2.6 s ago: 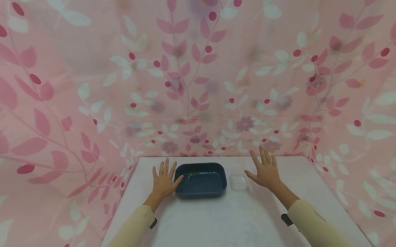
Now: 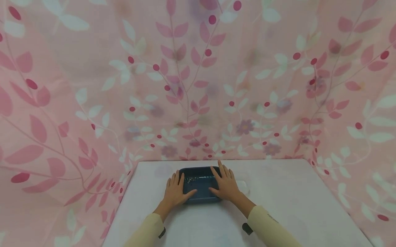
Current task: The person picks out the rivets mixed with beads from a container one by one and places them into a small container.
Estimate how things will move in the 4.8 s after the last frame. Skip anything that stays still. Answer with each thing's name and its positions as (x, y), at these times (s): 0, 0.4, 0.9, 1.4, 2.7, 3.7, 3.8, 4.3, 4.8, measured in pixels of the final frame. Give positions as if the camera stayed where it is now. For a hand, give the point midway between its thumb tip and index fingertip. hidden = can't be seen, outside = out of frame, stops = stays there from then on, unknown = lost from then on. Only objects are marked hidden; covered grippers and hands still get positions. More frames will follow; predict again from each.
right hand: (209, 179) (209, 179) (208, 180) (206, 180) (199, 183) (193, 180) (192, 180) stops

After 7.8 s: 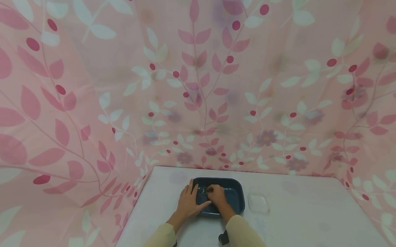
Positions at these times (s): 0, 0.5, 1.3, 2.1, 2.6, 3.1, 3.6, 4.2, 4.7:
right hand: (206, 193) (206, 194) (206, 192) (207, 192) (206, 192) (206, 191) (211, 188) (215, 190) (215, 189)

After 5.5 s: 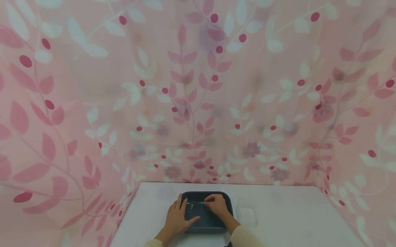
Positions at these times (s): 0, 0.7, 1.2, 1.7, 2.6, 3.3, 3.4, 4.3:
small metal rivet: hidden hidden hidden (213, 192) (229, 190) (241, 195) (242, 195) (243, 199)
right hand: (203, 203) (202, 203) (201, 201) (212, 194) (228, 191) (240, 194) (241, 195) (243, 200)

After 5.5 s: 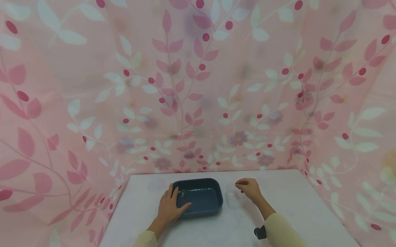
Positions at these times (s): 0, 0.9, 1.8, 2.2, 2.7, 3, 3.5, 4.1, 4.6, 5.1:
small metal rivet: (235, 185) (235, 186) (233, 194) stops
right hand: (235, 186) (234, 187) (235, 184) (228, 171) (215, 173) (211, 173) (206, 176) (206, 182) stops

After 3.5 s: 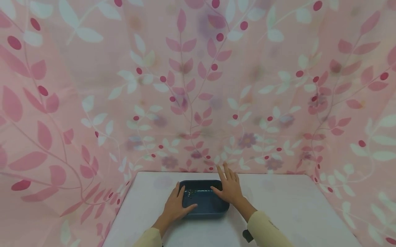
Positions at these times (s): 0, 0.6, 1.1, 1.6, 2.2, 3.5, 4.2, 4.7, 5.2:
right hand: (213, 177) (213, 182) (213, 183) (211, 184) (208, 187) (201, 191) (194, 194) (191, 196) (189, 198)

